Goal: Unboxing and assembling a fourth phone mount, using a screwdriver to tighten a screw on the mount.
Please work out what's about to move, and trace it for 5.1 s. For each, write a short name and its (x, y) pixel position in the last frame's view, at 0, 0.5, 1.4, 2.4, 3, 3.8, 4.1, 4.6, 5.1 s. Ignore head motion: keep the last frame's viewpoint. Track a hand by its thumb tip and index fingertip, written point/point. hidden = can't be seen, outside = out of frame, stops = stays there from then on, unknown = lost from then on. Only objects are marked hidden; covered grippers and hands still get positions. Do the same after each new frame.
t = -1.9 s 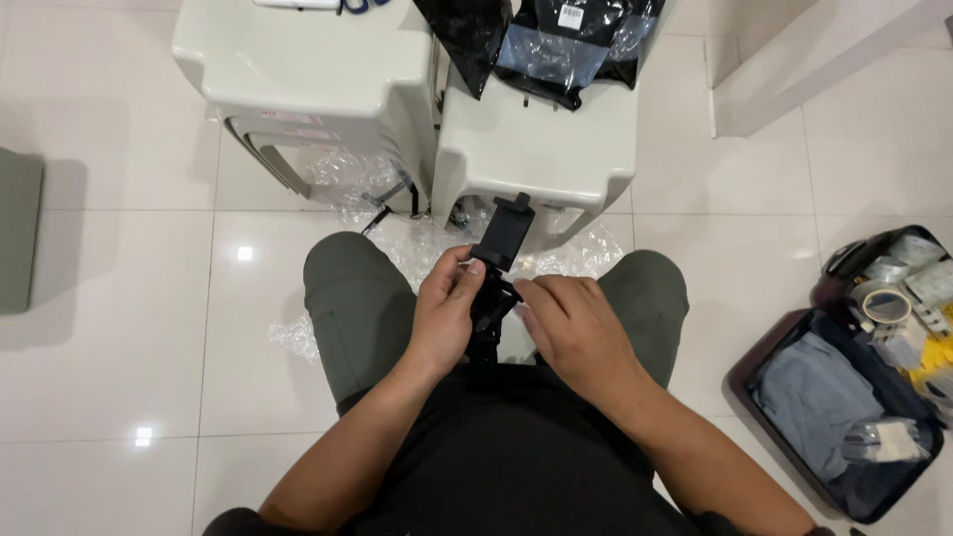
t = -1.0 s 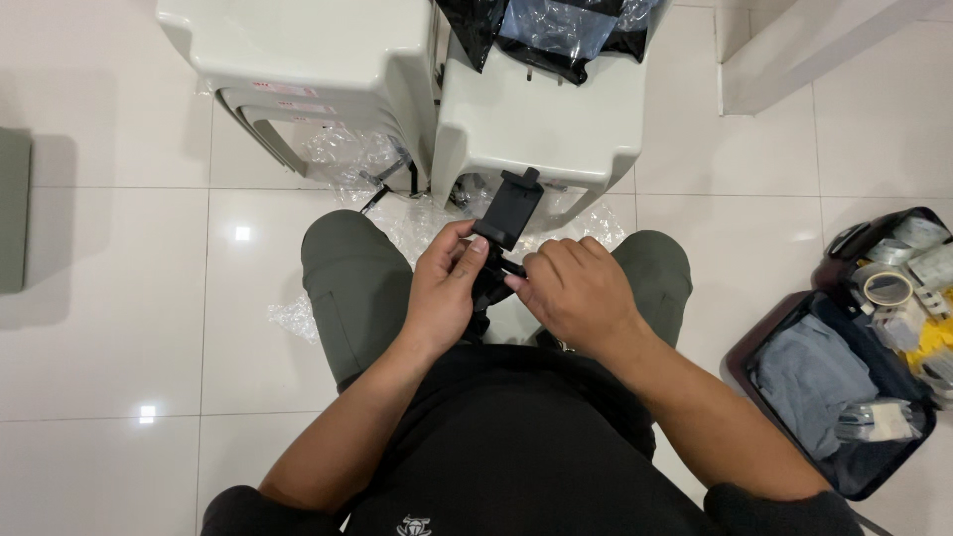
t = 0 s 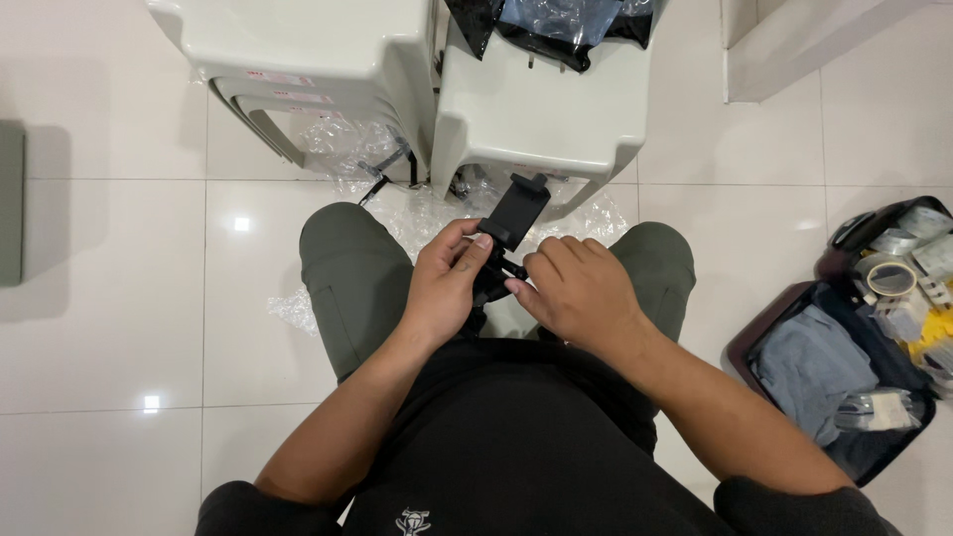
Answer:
black phone mount with strap: (499, 250) (501, 252) (508, 255) (509, 256) (503, 260) (494, 286) stops
left hand: (483, 237)/(494, 226) (488, 243)/(497, 228) (494, 248)/(504, 232) (497, 251)/(503, 231) (497, 253)/(499, 235) (504, 295)/(499, 262) (504, 308)/(501, 271) stops
right hand: (513, 281)/(531, 265) (512, 281)/(534, 284) (526, 273)/(539, 292) (528, 268)/(533, 295) (530, 282)/(534, 288) (567, 290)/(569, 240) (573, 270)/(565, 268) (578, 261)/(561, 266) (569, 274)/(559, 255)

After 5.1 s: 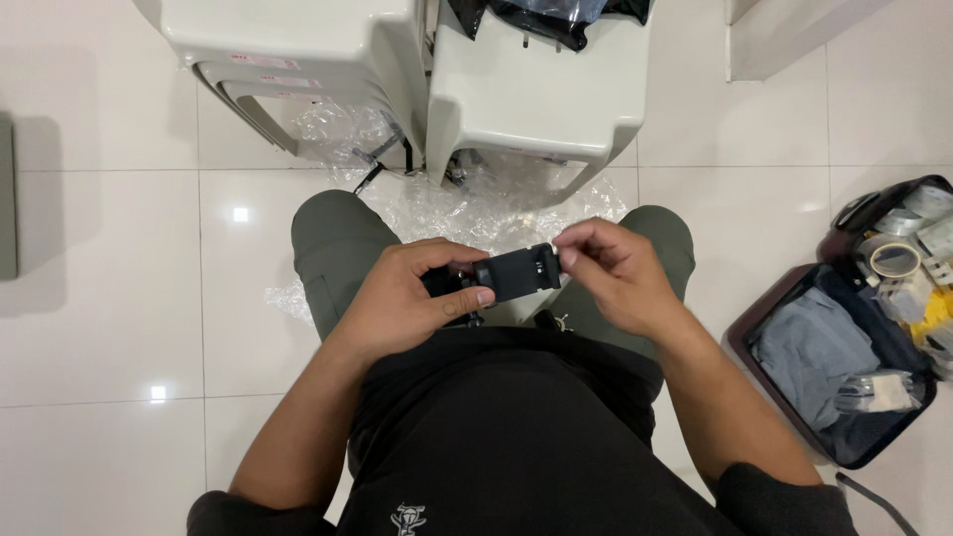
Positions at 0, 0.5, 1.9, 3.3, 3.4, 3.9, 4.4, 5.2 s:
black phone mount with strap: (488, 278) (489, 279) (490, 274) (561, 240) (568, 238) (577, 246) (555, 300) (513, 321)
left hand: (490, 297)/(487, 259) (492, 298)/(489, 258) (499, 289)/(493, 252) (491, 300)/(487, 270) (445, 271)/(448, 246) (469, 256)/(469, 250) (482, 246)/(501, 267) (465, 163)/(468, 170)
right hand: (566, 260)/(555, 241) (567, 250)/(559, 232) (570, 265)/(573, 226) (603, 188)/(589, 195) (622, 185)/(604, 194) (641, 210)/(608, 208) (582, 290)/(548, 292) (534, 375)/(508, 385)

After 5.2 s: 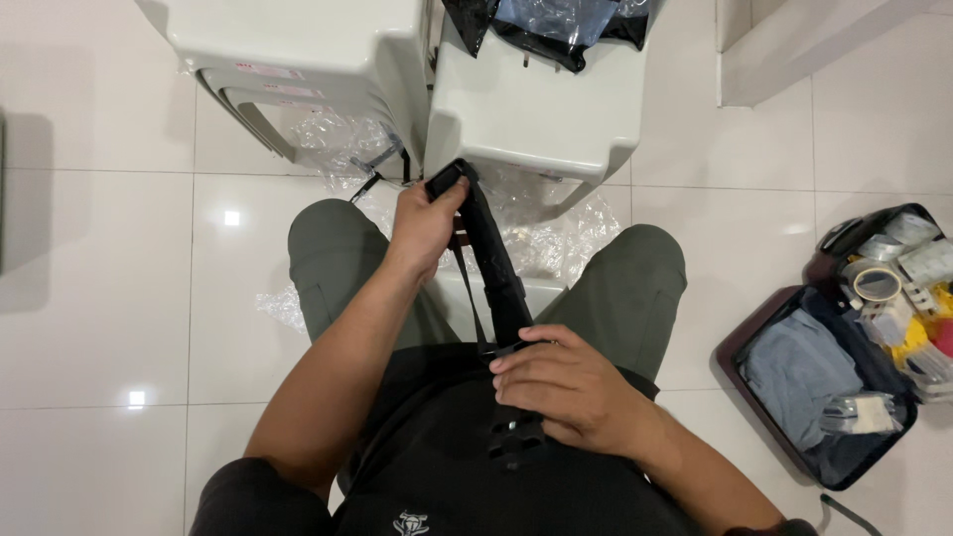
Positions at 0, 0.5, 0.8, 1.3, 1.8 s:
black phone mount with strap: (509, 335) (517, 337) (525, 338) (525, 275) (524, 255)
left hand: (466, 178)/(468, 185) (498, 209)/(493, 210) (492, 211)/(488, 222) (506, 190)/(512, 190) (527, 240)/(503, 183)
right hand: (529, 390)/(503, 400) (546, 400)/(517, 363) (544, 375)/(532, 356) (536, 294)/(523, 277) (527, 245)/(559, 201)

